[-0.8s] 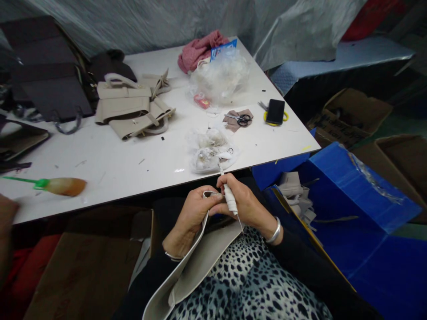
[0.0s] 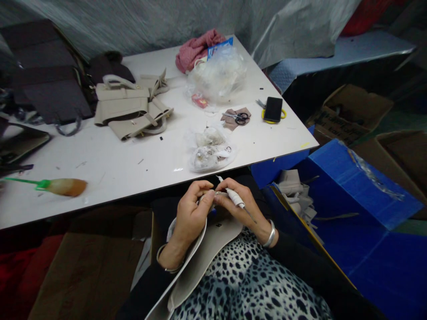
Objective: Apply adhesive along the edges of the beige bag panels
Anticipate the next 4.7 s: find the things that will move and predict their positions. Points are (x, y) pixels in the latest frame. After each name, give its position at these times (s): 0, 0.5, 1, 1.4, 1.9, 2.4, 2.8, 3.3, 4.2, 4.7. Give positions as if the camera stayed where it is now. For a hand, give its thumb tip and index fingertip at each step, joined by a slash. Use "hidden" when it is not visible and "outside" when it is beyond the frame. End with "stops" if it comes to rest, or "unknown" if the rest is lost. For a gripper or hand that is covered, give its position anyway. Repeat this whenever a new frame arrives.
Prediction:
white wrapped applicator tool: (235, 197) (232, 207) (235, 208) (237, 210) (236, 214) (238, 213) (238, 211) (242, 210) (239, 214) (240, 218)
beige leather bag: (204, 249) (198, 255) (198, 256) (198, 258) (197, 261) (198, 260) (198, 261) (199, 260) (194, 261) (192, 262)
left hand: (213, 191)/(213, 190) (201, 184)/(205, 187) (209, 188)/(212, 192) (216, 211)/(222, 197) (219, 209)/(218, 206) (219, 208)/(219, 204) (218, 211)/(221, 203) (218, 210)/(219, 200) (221, 200)/(220, 197) (220, 197)/(221, 197)
right hand: (214, 198)/(218, 196) (213, 203)/(217, 207) (220, 201)/(222, 204) (217, 204)/(221, 208) (215, 213)/(219, 211) (222, 209)/(219, 209) (223, 208)/(221, 210) (220, 211)/(219, 204) (223, 206)/(223, 210) (220, 214)/(223, 208)

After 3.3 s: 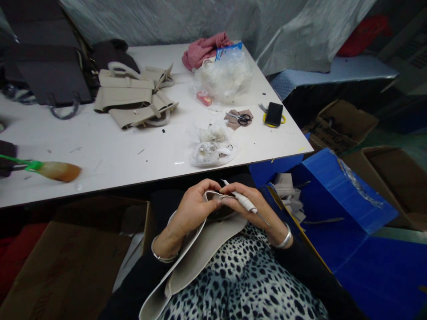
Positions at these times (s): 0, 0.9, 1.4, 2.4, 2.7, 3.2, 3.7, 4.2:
white wrapped applicator tool: (244, 202) (241, 206) (241, 210) (226, 205) (216, 207) (216, 207) (220, 205) (226, 198)
beige leather bag: (200, 247) (195, 248) (193, 248) (187, 240) (179, 241) (180, 241) (181, 233) (189, 225)
left hand: (220, 201)/(222, 192) (225, 191)/(223, 189) (224, 188)/(224, 189) (96, 288)/(103, 271) (130, 316)/(149, 278) (152, 290)/(154, 275) (151, 277)/(156, 275) (161, 268)/(158, 275)
right hand: (223, 201)/(221, 196) (225, 198)/(224, 201) (222, 205)/(225, 199) (203, 203)/(213, 203) (192, 206)/(204, 205) (195, 205)/(203, 206) (200, 202)/(207, 204) (208, 196)/(214, 198)

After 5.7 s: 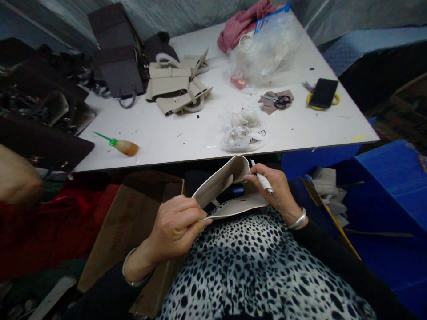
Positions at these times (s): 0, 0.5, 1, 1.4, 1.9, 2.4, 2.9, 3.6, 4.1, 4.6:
white wrapped applicator tool: (264, 181) (264, 182) (264, 181) (261, 184) (260, 184) (260, 184) (263, 180) (254, 208) (249, 212) (245, 213)
beige leather bag: (228, 189) (228, 190) (228, 191) (228, 191) (227, 192) (228, 192) (227, 190) (226, 184) (231, 180) (232, 180)
right hand: (244, 176)/(251, 180) (245, 176)/(251, 180) (246, 175)/(251, 180) (242, 180)/(249, 180) (241, 181)/(248, 179) (240, 181)/(247, 180) (244, 175)/(249, 172) (226, 212)/(227, 200) (220, 220)/(223, 206) (218, 224)/(222, 206)

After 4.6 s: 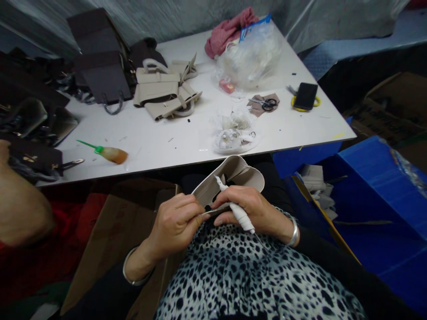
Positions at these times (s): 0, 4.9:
white wrapped applicator tool: (240, 214) (242, 184)
beige leather bag: (225, 182) (344, 215)
beige leather bag: (172, 105) (192, 241)
right hand: (214, 227)/(217, 209) (216, 196)/(220, 177)

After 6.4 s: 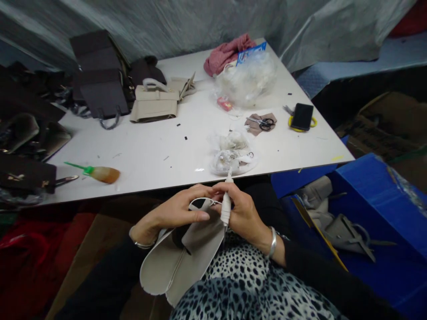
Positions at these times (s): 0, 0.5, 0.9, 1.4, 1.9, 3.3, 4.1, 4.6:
white wrapped applicator tool: (226, 207) (226, 199) (276, 169) (262, 161) (254, 165) (244, 167) stops
beige leather bag: (183, 251) (186, 227) (196, 223) (205, 220) (208, 212) (205, 215) (201, 217) (201, 217)
left hand: (209, 220)/(219, 201) (194, 198)/(196, 197) unknown
right hand: (212, 208)/(211, 193) (211, 194)/(213, 179) (265, 156)/(260, 158) (245, 158)/(245, 156) (247, 162)/(244, 153) (244, 163)/(235, 162) (240, 160)/(236, 163) (242, 157)/(236, 162)

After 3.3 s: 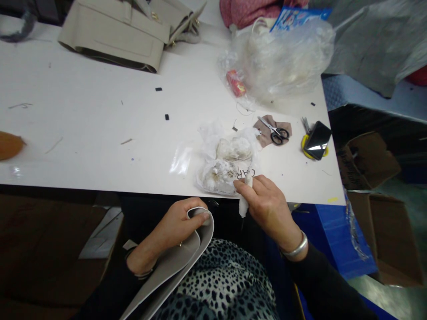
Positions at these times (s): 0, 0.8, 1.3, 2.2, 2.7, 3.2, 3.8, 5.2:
white wrapped applicator tool: (245, 197) (242, 200) (242, 199) (242, 199) (257, 185) (257, 182) (266, 188) (273, 206)
beige leather bag: (175, 265) (169, 268) (168, 268) (168, 269) (168, 269) (171, 266) (171, 270) (167, 282)
right hand: (247, 191)/(235, 186) (244, 187)/(236, 188) (247, 185)/(237, 188) (250, 185)/(238, 188) (247, 180)/(245, 174) (247, 176)/(243, 172) (258, 178)/(254, 163) (249, 194)/(245, 192)

